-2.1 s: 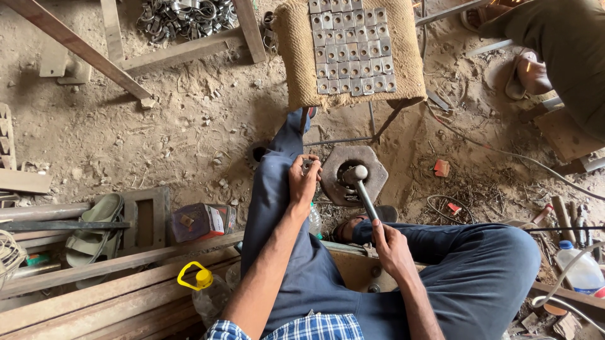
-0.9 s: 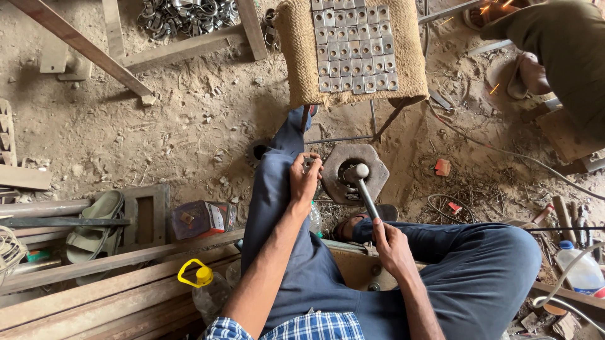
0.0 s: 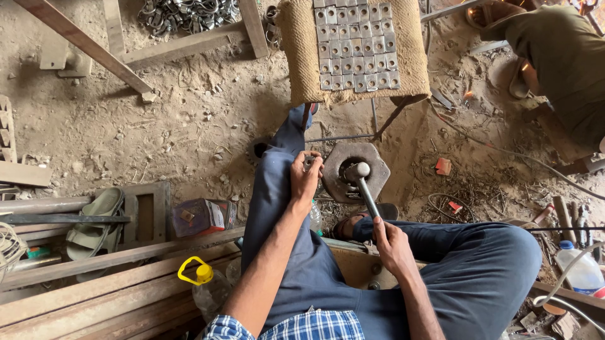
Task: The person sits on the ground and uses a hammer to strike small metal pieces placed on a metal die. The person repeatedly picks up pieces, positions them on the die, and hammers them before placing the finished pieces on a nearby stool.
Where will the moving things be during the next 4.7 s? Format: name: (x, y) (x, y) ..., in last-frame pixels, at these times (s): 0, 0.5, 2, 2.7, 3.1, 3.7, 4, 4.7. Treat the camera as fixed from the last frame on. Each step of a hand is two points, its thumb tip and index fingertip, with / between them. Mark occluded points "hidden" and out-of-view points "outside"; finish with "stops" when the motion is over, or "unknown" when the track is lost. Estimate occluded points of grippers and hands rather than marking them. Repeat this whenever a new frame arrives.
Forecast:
ball-peen hammer with metal handle: (366, 195) (368, 195) (370, 201) (378, 203) (378, 203) (378, 203) (378, 203) (372, 195)
right hand: (378, 218)/(378, 241) (378, 217)/(378, 239) (386, 242)/(391, 210) (436, 308)/(421, 248) (465, 257)/(475, 207) (474, 209)/(492, 172) (473, 217)/(492, 184) (362, 219)/(375, 194)

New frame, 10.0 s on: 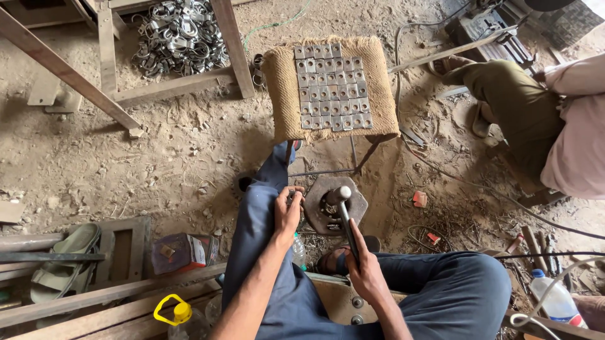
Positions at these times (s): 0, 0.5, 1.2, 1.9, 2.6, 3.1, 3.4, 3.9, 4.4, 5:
ball-peen hammer with metal handle: (346, 219) (346, 219) (347, 219) (347, 218) (342, 219) (328, 213) (339, 211) (347, 221) stops
small square metal plate with hole: (292, 196) (290, 195) (304, 199) (312, 198) (313, 198) (313, 198) (314, 195) (309, 197) (313, 197) (314, 194)
left hand: (300, 192)/(304, 191) (297, 190)/(297, 185) (314, 197)/(310, 195) (317, 199)/(311, 195) (289, 184)/(298, 182) (277, 182)/(290, 176) (312, 192)/(305, 185) (311, 200)/(307, 195) (306, 197)/(308, 187) (309, 197)/(311, 182)
right hand: (350, 254)/(354, 219) (350, 254)/(354, 219) (348, 252)/(354, 219) (347, 251)/(354, 218) (347, 247)/(349, 221) (333, 244)/(333, 214) (343, 242)/(343, 215) (350, 255)/(354, 225) stops

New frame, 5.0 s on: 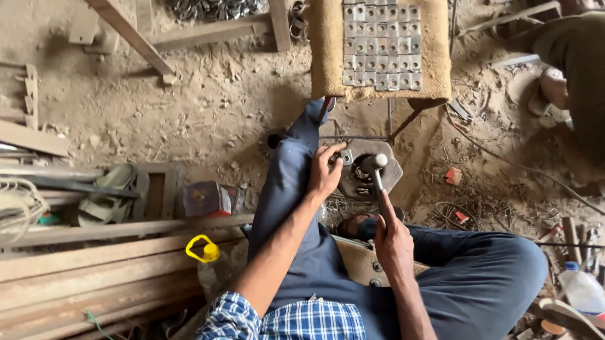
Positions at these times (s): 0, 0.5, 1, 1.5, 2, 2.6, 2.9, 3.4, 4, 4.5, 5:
ball-peen hammer with metal handle: (380, 187) (382, 177) (365, 173) (377, 185) (378, 186) (381, 178) (366, 174) (370, 172) (374, 176) (377, 186) (377, 187)
left hand: (341, 159)/(345, 143) (329, 162)/(331, 141) (308, 140)/(322, 133) (347, 158)/(340, 145) (347, 160)/(344, 158) (349, 163)/(345, 159) (349, 163)/(345, 161) (349, 163)/(345, 160) (349, 162)/(344, 159) (346, 156)/(340, 155) (345, 159)/(344, 155)
right hand: (378, 218)/(385, 190) (381, 206)/(388, 181) (370, 205)/(372, 178) (380, 218)/(385, 190) (380, 218)/(387, 190) (382, 211)/(389, 183) (371, 208)/(376, 178) (375, 206)/(378, 176) (379, 210)/(382, 182) (381, 219)/(385, 190) (381, 219)/(385, 190)

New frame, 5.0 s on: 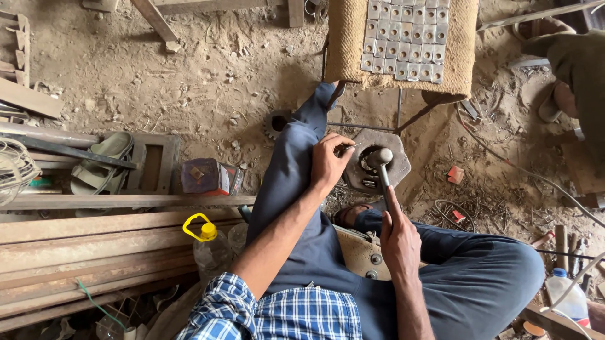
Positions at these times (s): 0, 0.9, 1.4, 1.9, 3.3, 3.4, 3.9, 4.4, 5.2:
ball-peen hammer with metal handle: (385, 180) (386, 179) (366, 171) (383, 179) (382, 177) (381, 178) (382, 178) (394, 169) (384, 177)
left hand: (354, 149)/(352, 145) (336, 135)/(339, 137) (328, 130)/(338, 130) (345, 146)/(343, 137) (351, 143)/(348, 140) (350, 143)/(349, 137) (346, 139)/(347, 132) (326, 127)/(332, 123) (349, 147)/(349, 139)
right hand: (385, 213)/(393, 185) (387, 210)/(394, 184) (368, 207)/(373, 176) (380, 212)/(392, 183) (380, 209)/(391, 182) (380, 210)/(391, 182) (381, 210)/(391, 183) (386, 199)/(397, 173) (385, 213)/(394, 183)

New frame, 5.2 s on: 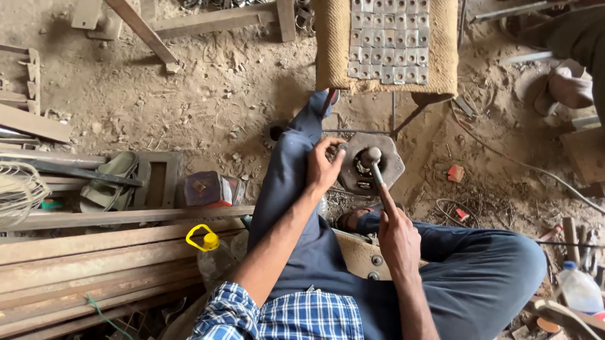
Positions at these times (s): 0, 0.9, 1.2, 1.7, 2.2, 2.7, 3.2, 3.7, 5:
ball-peen hammer with metal handle: (378, 178) (380, 177) (380, 173) (373, 163) (379, 161) (373, 164) (373, 164) (369, 162) (390, 160)
right hand: (382, 214)/(388, 183) (381, 213)/(387, 183) (383, 206)/(388, 179) (375, 195)/(378, 167) (382, 194)/(385, 166) (377, 197)/(381, 169) (374, 194)/(378, 166) (375, 194)/(381, 165) (385, 192)/(396, 166)

